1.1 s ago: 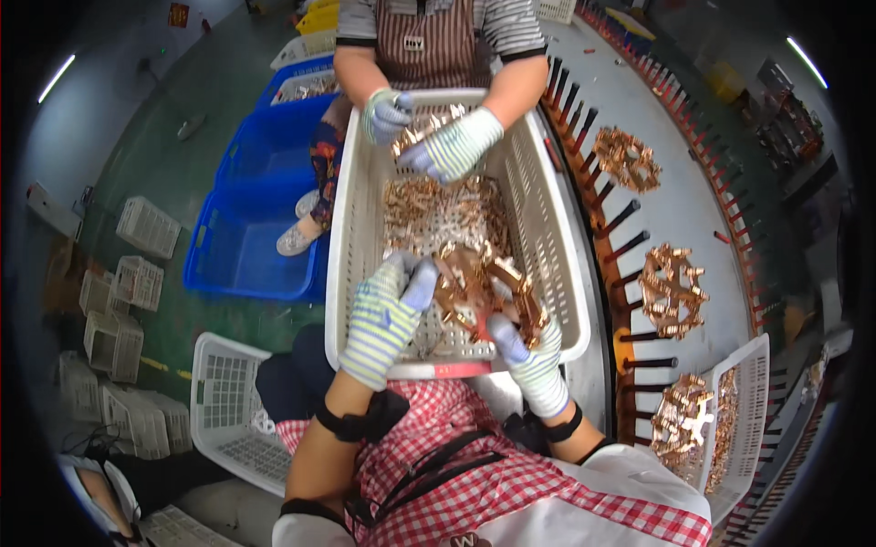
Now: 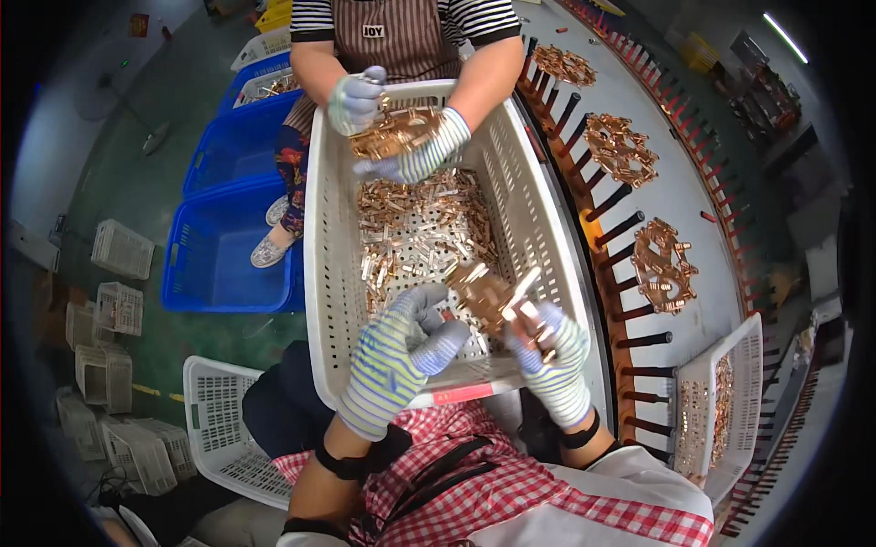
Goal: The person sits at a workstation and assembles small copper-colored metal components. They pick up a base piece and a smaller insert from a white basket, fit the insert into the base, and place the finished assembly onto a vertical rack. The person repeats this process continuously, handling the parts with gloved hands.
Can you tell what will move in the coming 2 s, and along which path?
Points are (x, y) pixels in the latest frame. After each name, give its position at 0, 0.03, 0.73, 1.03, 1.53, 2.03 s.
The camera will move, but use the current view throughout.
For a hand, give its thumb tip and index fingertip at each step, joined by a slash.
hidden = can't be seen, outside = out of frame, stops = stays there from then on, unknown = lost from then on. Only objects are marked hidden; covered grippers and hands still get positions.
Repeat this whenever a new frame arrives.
copper-colored wheel-shaped frame of parts: (498, 306) (494, 319) (519, 425) (485, 506) hidden hidden
copper-colored wheel-shaped frame of parts: hidden hidden (677, 511) (677, 511) (702, 461) (633, 406)
left hand: (460, 327)/(451, 319) (461, 329)/(451, 321) (454, 479)/(440, 463) (431, 504)/(424, 475) (240, 485)/(228, 462) (347, 501)/(336, 477)
right hand: (509, 333)/(522, 302) (504, 342)/(514, 309) (525, 457)/(524, 434) (511, 522)/(510, 498) (696, 494)/(693, 464) (627, 473)/(628, 442)

